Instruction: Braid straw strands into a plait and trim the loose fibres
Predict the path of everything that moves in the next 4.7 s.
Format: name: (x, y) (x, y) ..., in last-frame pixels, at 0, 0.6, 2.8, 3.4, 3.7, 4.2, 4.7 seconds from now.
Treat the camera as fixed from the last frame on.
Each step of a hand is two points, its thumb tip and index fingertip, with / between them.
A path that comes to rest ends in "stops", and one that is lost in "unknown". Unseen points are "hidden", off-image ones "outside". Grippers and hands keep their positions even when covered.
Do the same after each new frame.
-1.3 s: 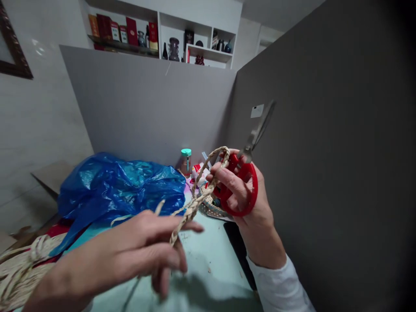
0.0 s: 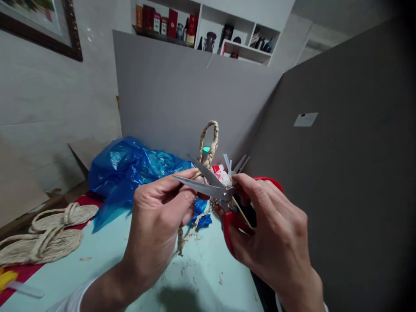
red-handled scissors: (229, 196) (235, 192) hidden (336, 180) (335, 179) (370, 180) (318, 186)
braided straw plait: (205, 166) (201, 171) (259, 198) (260, 198) (266, 201) (273, 200) (262, 198)
left hand: (200, 184)/(206, 184) (204, 181)/(208, 186) (229, 211)/(238, 196) (227, 206)/(232, 199) (233, 213)/(246, 208) (235, 217)/(240, 213) (237, 209)/(242, 231)
right hand: (229, 210)/(230, 182) (244, 199)/(233, 177) unknown

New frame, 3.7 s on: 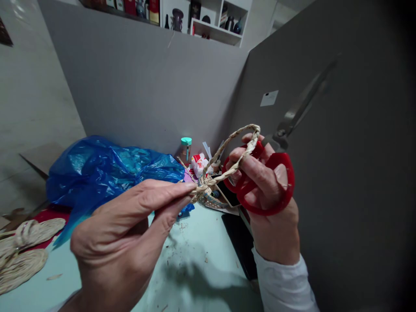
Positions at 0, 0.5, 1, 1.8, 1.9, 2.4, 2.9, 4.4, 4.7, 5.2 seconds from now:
red-handled scissors: (277, 146) (305, 142) (266, 155) (221, 171) (209, 186) (206, 183) (203, 183) (339, 136) outside (400, 140)
braided straw plait: (220, 178) (229, 176) (219, 176) (181, 166) (177, 163) (173, 161) (170, 158) (246, 182) (266, 184) (244, 181)
left hand: (188, 196)/(198, 188) (196, 200)/(200, 195) (195, 191)/(202, 212) (176, 182)/(179, 182) (170, 185)/(173, 176) (167, 189)/(176, 180) (168, 184)/(177, 182) (211, 214)/(210, 221) (206, 208)/(213, 213) (198, 122)/(200, 127)
right hand: (245, 154)/(239, 156) (270, 152)/(266, 146) unknown

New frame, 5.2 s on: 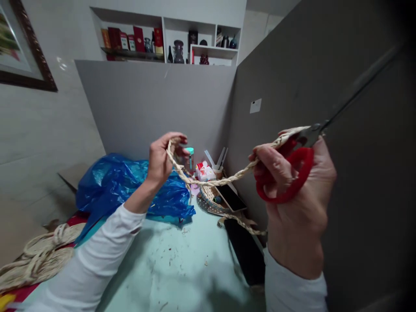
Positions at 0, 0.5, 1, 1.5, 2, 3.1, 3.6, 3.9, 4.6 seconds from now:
red-handled scissors: (307, 140) (287, 144) (204, 162) (202, 158) (203, 162) (188, 178) (187, 177) (202, 162) (219, 153)
braided straw plait: (218, 182) (216, 204) (183, 191) (180, 180) (181, 179) (154, 169) (151, 175) (171, 170) (189, 181)
left hand: (183, 137)/(187, 140) (147, 205)/(157, 191) (187, 197)/(187, 196) (170, 189)/(177, 194) (170, 190)/(181, 198) (151, 184)/(154, 179) (152, 183)/(156, 176) (158, 188)/(163, 175) (173, 197)/(178, 196)
right hand: (258, 148)/(285, 141) (251, 148)/(270, 145) (183, 172)/(197, 163) (190, 164)/(192, 167) (188, 168)/(194, 166) (187, 184)/(180, 163) (196, 181)/(183, 170) (185, 171)/(188, 165) (201, 164)/(204, 154)

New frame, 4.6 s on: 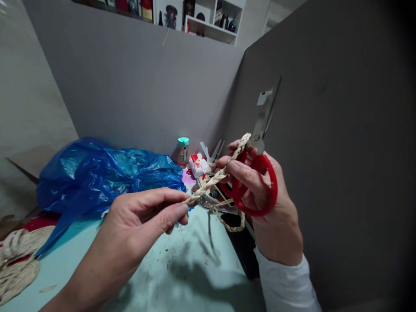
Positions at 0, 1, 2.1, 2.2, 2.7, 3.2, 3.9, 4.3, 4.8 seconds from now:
red-handled scissors: (256, 149) hidden (189, 183) (190, 182) (193, 181) (219, 163) (224, 161) (220, 159) (195, 177)
braided straw plait: (211, 183) (213, 194) (156, 164) (155, 165) (159, 164) (176, 174) (192, 185) (193, 184) (154, 167)
left hand: (189, 203)/(194, 201) (192, 210)/(200, 207) (146, 177)/(157, 187) (148, 177)/(152, 205) (154, 180)/(153, 209) (160, 188)/(176, 174) (181, 193)/(188, 195) (183, 197)/(189, 199) (157, 179)/(162, 180)

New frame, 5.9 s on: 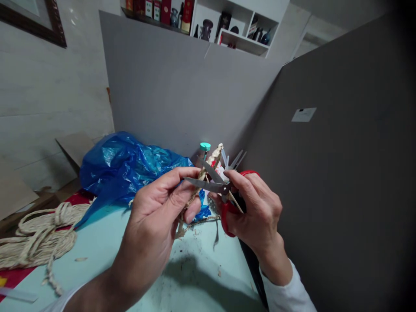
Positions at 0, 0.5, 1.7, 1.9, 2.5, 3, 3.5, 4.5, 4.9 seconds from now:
red-handled scissors: (226, 189) (227, 190) (280, 177) (288, 175) (311, 172) (266, 188) (235, 200) (227, 196) (228, 196)
braided straw plait: (203, 175) (205, 180) (238, 193) (241, 195) (253, 192) (230, 181) (214, 180) (216, 173) (216, 174)
left hand: (201, 179)/(207, 177) (202, 187)/(218, 188) (221, 207)/(228, 215) (223, 213)/(231, 211) (232, 214)/(237, 215) (220, 193)/(223, 195) (204, 191)/(218, 180) (209, 197)/(222, 202) (208, 194)/(212, 208)
right hand: (220, 192)/(222, 175) (235, 192)/(224, 181) (247, 190)/(250, 176) unknown

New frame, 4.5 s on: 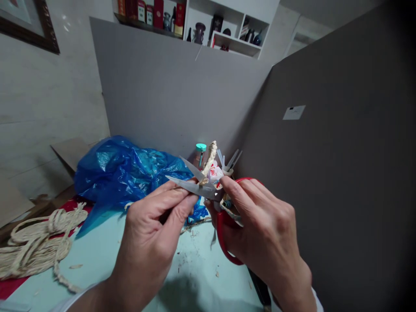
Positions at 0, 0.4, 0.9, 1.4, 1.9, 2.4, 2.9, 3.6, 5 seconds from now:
red-handled scissors: (218, 196) (220, 196) (258, 179) (262, 178) (287, 171) (295, 170) (246, 181) (219, 189) (221, 190)
braided straw plait: (205, 173) (205, 175) (211, 180) (225, 198) (238, 198) (243, 206) (209, 174) (191, 175) (195, 171)
left hand: (198, 197)/(210, 202) (197, 195)/(202, 209) (202, 196)/(207, 187) (217, 206)/(217, 221) (229, 215)/(233, 218) (230, 220)/(232, 229) (206, 187)/(204, 201) (189, 183)/(195, 193) (190, 184)/(191, 205)
right hand: (227, 206)/(218, 188) (232, 203)/(221, 193) (233, 184)/(233, 178) (230, 188)/(248, 166) (256, 175)/(275, 162) (262, 170)/(283, 162) (226, 187)/(239, 161) (221, 201)/(214, 178) (233, 197)/(219, 181)

